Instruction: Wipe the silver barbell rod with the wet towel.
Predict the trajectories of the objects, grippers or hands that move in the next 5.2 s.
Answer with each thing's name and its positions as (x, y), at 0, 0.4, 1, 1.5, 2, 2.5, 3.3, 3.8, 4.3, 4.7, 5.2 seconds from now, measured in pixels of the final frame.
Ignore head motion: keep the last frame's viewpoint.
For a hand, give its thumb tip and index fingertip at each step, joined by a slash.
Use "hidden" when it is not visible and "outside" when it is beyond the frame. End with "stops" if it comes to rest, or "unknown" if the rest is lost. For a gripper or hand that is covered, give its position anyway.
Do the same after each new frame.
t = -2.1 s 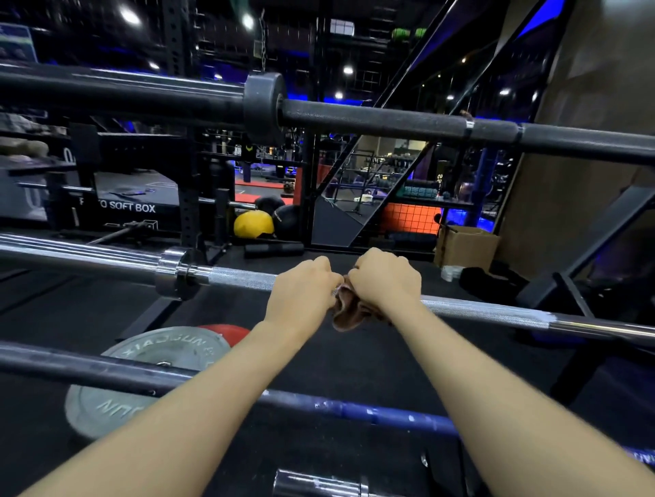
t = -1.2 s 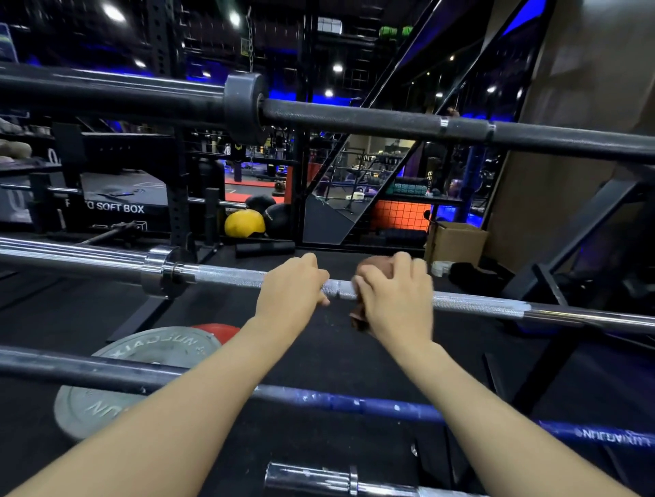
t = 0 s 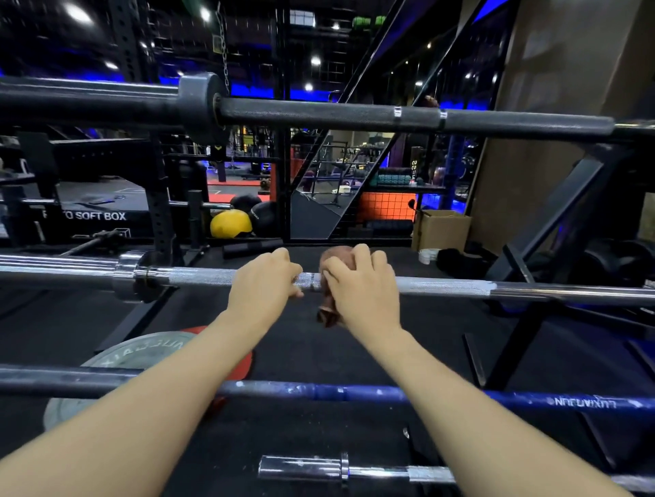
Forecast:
brown towel: (334, 284) (353, 280) (388, 287) (442, 287) (458, 287) (467, 291) (476, 286) (490, 289) (503, 290) (473, 301) (471, 300)
left hand: (301, 285)/(286, 279) (300, 283)/(288, 279) (382, 275)/(371, 258) (410, 288)/(395, 272) (410, 285)/(393, 273) (408, 286)/(391, 274) (407, 286)/(391, 275) (449, 289)/(434, 274) (449, 287)/(432, 274) stops
right hand: (341, 278)/(340, 274) (352, 279)/(358, 277) (391, 272)/(388, 267) (446, 281)/(444, 272) (456, 277)/(451, 269) (472, 286)/(466, 273) (487, 251)/(483, 260) (503, 260)/(512, 259) (520, 259)/(519, 257) (479, 259)/(480, 266) (473, 257)/(472, 269)

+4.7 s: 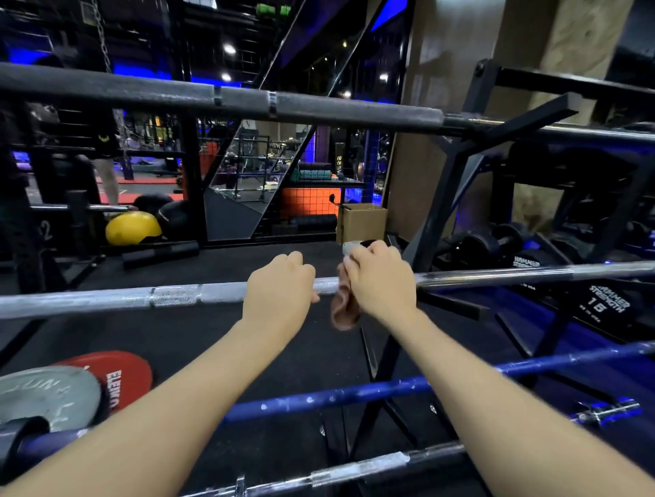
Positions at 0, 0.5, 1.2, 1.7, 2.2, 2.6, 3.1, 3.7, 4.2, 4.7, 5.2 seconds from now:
brown towel: (348, 297) (346, 296) (341, 294) (393, 345) (378, 395) (389, 388) (373, 377) (384, 347) (351, 288) (365, 280) (375, 281)
left hand: (320, 284)/(304, 276) (321, 282)/(304, 275) (317, 283)/(304, 272) (364, 306)/(365, 304) (383, 281)/(364, 302) (401, 353)/(390, 354) (387, 289)/(384, 316) (409, 297)/(387, 293) (365, 233)/(335, 254) (311, 275)/(304, 286) (313, 276)/(304, 283)
right hand: (350, 254)/(355, 259) (344, 252)/(349, 264) (342, 263)/(338, 276) (406, 289)/(386, 293) (391, 329)/(381, 332) (433, 311)/(410, 320) (445, 307)/(461, 328) (381, 324)/(376, 305) (364, 250)/(365, 244) (357, 271)/(362, 271) (372, 260)/(378, 240)

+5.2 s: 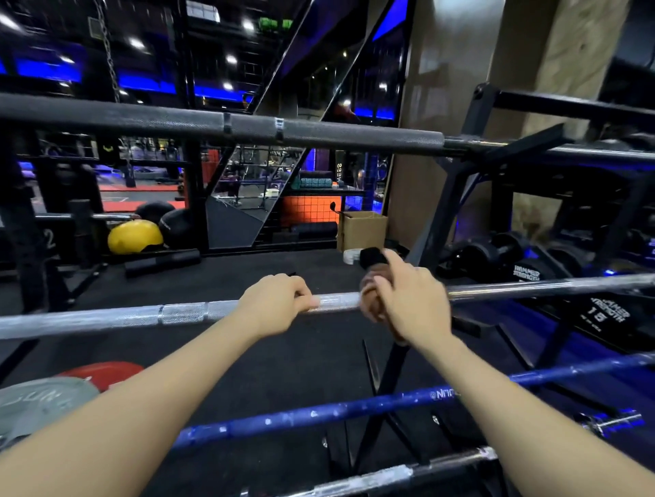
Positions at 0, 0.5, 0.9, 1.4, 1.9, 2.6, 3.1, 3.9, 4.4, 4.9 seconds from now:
brown towel: (378, 297) (383, 298) (340, 307) (339, 301) (344, 304) (350, 309) (342, 311) (362, 312) (406, 318) (370, 335)
right hand: (375, 276)/(381, 257) (388, 279)/(395, 270) (343, 290)/(353, 280) (342, 276)/(346, 287) (351, 294)/(354, 278) (349, 280)/(357, 273) (333, 290)/(339, 263) (367, 291)/(372, 273) (441, 283)/(433, 266) (373, 303)/(384, 284)

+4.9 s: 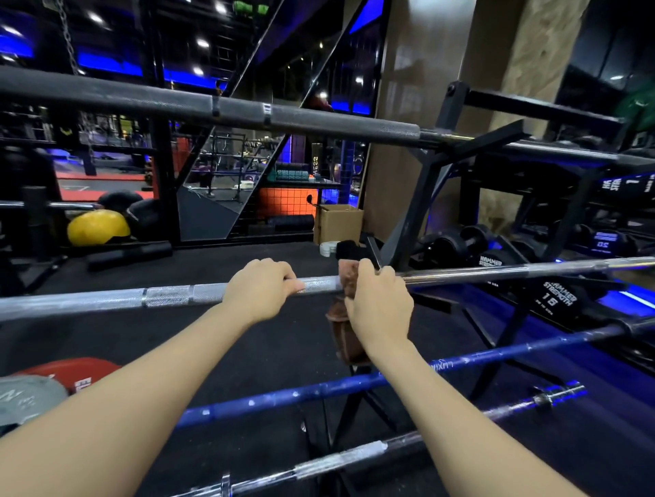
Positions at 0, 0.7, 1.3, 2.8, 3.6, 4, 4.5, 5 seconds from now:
brown towel: (349, 316) (347, 291) (339, 328) (313, 310) (272, 292) (260, 310) (427, 275) (419, 272)
left hand: (302, 274)/(292, 279) (302, 275)/(292, 281) (274, 291)/(281, 271) (265, 293)/(268, 269) (191, 299)/(203, 279) (200, 289)/(215, 269) (362, 271)/(365, 251) (389, 273)/(382, 257)
right hand: (352, 286)/(362, 267) (350, 272)/(344, 244) (349, 326)/(321, 290) (309, 283)/(300, 253) (275, 280)/(254, 253) (278, 312)/(235, 293) (414, 259)/(401, 226) (437, 282)/(409, 267)

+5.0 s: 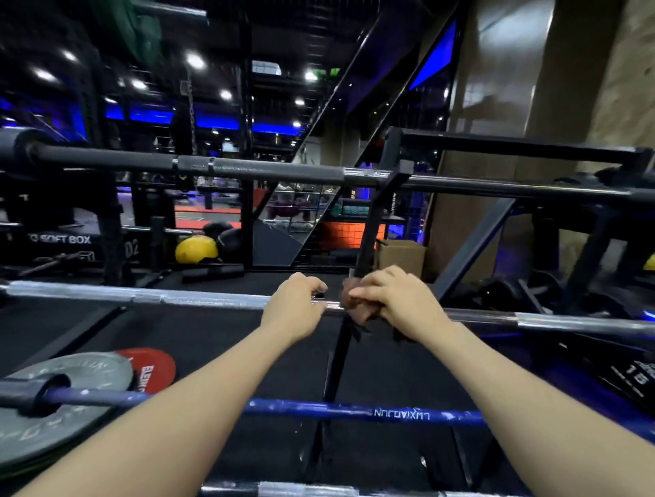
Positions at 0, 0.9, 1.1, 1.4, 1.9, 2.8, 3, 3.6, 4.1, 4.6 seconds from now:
brown towel: (361, 302) (384, 306) (423, 312) (374, 307) (397, 313) (515, 322) (467, 317) (498, 317) (492, 317) (511, 321)
left hand: (323, 299)/(325, 284) (357, 318)/(358, 314) (356, 317)/(358, 300) (356, 317)/(358, 303) (377, 302)/(378, 289) (415, 310)/(421, 304) (418, 306)/(422, 302) (401, 347)/(417, 329) (411, 315)/(418, 309) (411, 314)/(422, 306)
right hand: (380, 315)/(351, 296) (378, 321)/(373, 296) (425, 335)/(417, 304) (372, 316)/(362, 284) (391, 319)/(382, 283) (489, 322)/(481, 291) (443, 317)/(434, 287) (483, 323)/(476, 290) (480, 323)/(474, 290) (504, 315)/(497, 295)

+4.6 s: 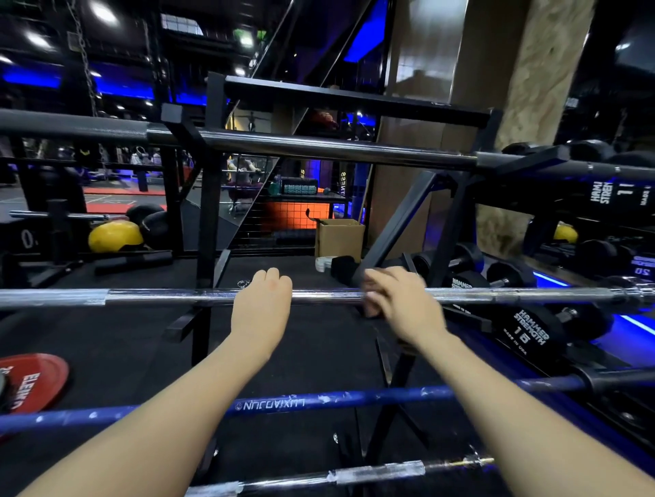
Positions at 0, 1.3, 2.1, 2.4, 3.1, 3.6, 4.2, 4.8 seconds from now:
brown towel: (377, 297) (277, 295) (398, 292) (404, 296) (401, 288) (396, 292) (390, 307) (392, 294)
left hand: (267, 297)/(281, 287) (221, 285)/(233, 274) (381, 297)/(368, 277) (377, 294)/(367, 281) (380, 295)/(372, 281) stops
right hand: (368, 291)/(366, 270) (257, 303)/(258, 264) (393, 290)/(395, 274) (392, 263)/(397, 263) (397, 300)/(404, 281) (390, 290)/(388, 268) (386, 272)/(386, 269) (388, 292)/(388, 282)

